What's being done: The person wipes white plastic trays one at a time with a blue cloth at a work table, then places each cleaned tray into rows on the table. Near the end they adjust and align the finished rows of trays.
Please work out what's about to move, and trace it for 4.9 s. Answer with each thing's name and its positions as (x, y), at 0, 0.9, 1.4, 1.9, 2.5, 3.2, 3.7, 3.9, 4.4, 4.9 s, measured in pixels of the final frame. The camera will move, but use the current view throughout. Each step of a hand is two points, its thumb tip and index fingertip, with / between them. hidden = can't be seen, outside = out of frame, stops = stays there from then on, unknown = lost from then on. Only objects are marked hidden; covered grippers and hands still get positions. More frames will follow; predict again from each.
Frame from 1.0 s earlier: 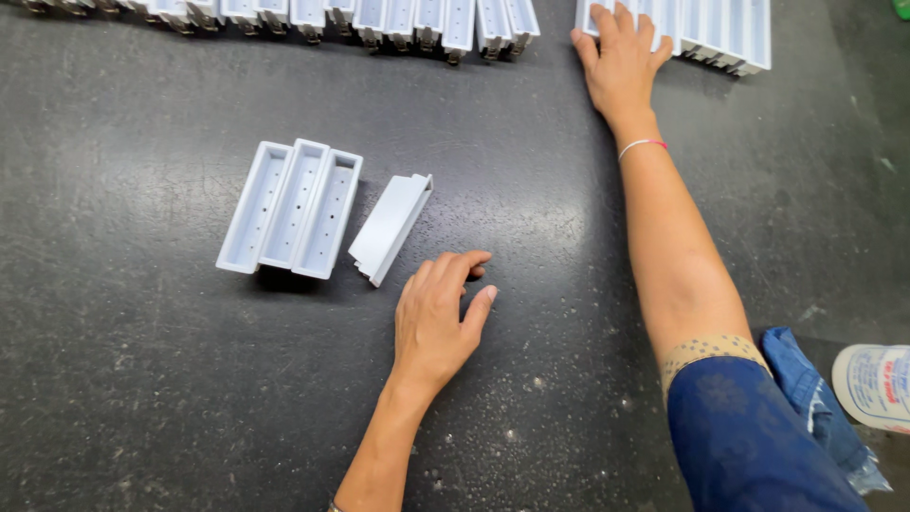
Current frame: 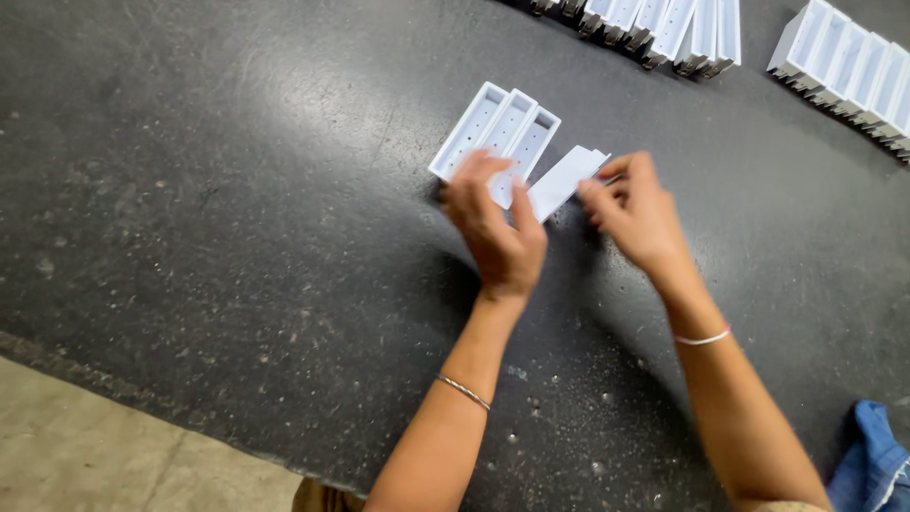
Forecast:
white plastic tray: (468, 132) (457, 134) (477, 134) (476, 138) (570, 179) (760, 114) (771, 102) stops
white plastic tray: (498, 137) (498, 137) (504, 139) (507, 143) (600, 188) (781, 124) (789, 115) stops
white plastic tray: (523, 155) (534, 159) (534, 156) (533, 159) (620, 203) (799, 142) (809, 132) stops
white plastic tray: (566, 182) (552, 160) (554, 160) (558, 162) (660, 211) (835, 156) (839, 147) stops
left hand: (517, 183)/(505, 163) (455, 174)/(437, 145) (459, 163)/(449, 141) (446, 158)/(436, 143) (426, 158)/(418, 142) (467, 161)/(459, 148) (466, 161)/(458, 149) (471, 159)/(464, 146) (475, 161)/(467, 148) (481, 165)/(473, 151)
right hand: (584, 187)/(613, 177) (550, 183)/(555, 174) (481, 201)/(480, 150) (471, 197)/(474, 151) (556, 234)/(579, 193) (723, 144)/(754, 128) (730, 129)/(760, 114) (743, 138)/(788, 112) (786, 175)/(799, 171) (791, 167)/(798, 169)

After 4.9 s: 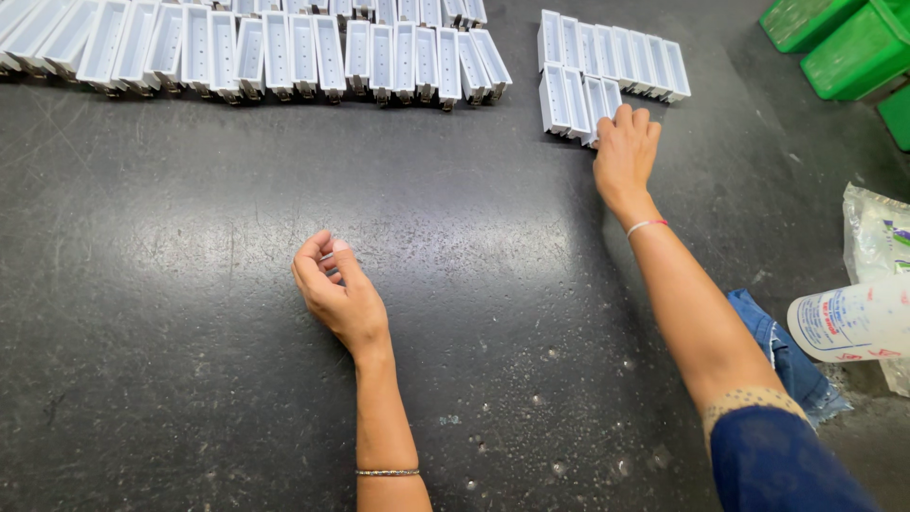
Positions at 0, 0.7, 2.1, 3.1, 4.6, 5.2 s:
right hand: (597, 137)/(601, 136) (573, 136)/(581, 130) (602, 136)/(621, 111) (608, 161)/(633, 122) (587, 125)/(586, 115) (570, 301)/(560, 287)

